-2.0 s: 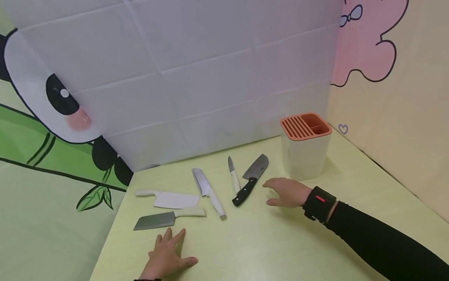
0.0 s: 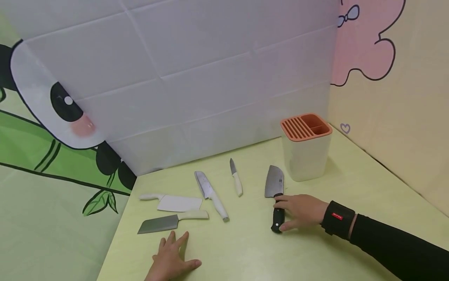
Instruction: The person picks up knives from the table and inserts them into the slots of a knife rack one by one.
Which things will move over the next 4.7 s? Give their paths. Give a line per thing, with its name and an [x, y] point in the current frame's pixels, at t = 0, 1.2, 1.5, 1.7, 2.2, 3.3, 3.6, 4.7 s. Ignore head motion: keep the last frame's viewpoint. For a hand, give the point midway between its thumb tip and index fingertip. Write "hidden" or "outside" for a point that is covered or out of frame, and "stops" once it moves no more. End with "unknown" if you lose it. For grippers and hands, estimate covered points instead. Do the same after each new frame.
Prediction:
black-handled kitchen knife: [278, 196] [281, 200] [282, 200] [282, 199] [288, 194] [276, 186] [271, 190] [269, 183]
left hand: [188, 246] [188, 246] [188, 246] [188, 245] [186, 239] [223, 191] [233, 197] [232, 201]
right hand: [270, 217] [285, 209] [287, 209] [288, 209] [295, 205] [293, 180] [287, 180] [294, 169]

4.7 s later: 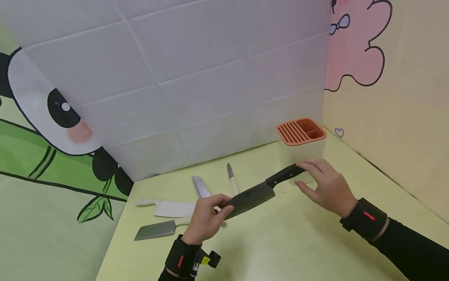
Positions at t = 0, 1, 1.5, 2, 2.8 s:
black-handled kitchen knife: [265, 187] [276, 175] [280, 173] [291, 166] [324, 115]
left hand: [229, 205] [235, 201] [242, 202] [258, 204] [260, 163]
right hand: [289, 172] [284, 162] [287, 159] [294, 152] [324, 94]

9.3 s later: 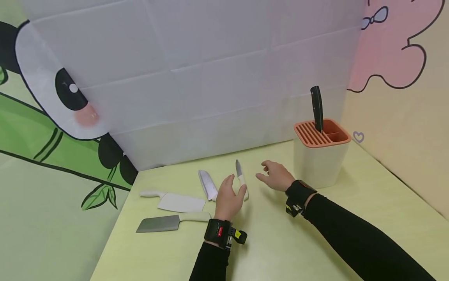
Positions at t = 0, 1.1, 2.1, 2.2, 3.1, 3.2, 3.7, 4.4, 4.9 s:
small white-handled paring knife: [241, 178] [239, 178] [245, 183] [247, 183] [257, 170] [257, 168] [261, 165] [265, 170] [266, 168]
left hand: [234, 179] [232, 183] [231, 182] [231, 182] [228, 178] [228, 177] [235, 172] [247, 178] [245, 181]
right hand: [253, 169] [242, 187] [253, 190] [254, 189] [267, 171] [267, 168] [271, 156] [272, 153] [273, 151]

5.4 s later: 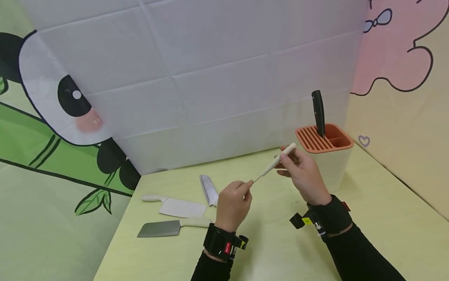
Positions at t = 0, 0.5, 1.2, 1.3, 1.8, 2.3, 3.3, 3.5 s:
small white-handled paring knife: [268, 169] [269, 169] [271, 168] [272, 167] [283, 159] [315, 131] [337, 101] [333, 103]
left hand: [245, 185] [250, 187] [253, 187] [254, 187] [256, 189] [260, 175] [308, 160] [315, 161]
right hand: [273, 152] [276, 149] [273, 149] [274, 150] [284, 139] [312, 111] [331, 80] [326, 81]

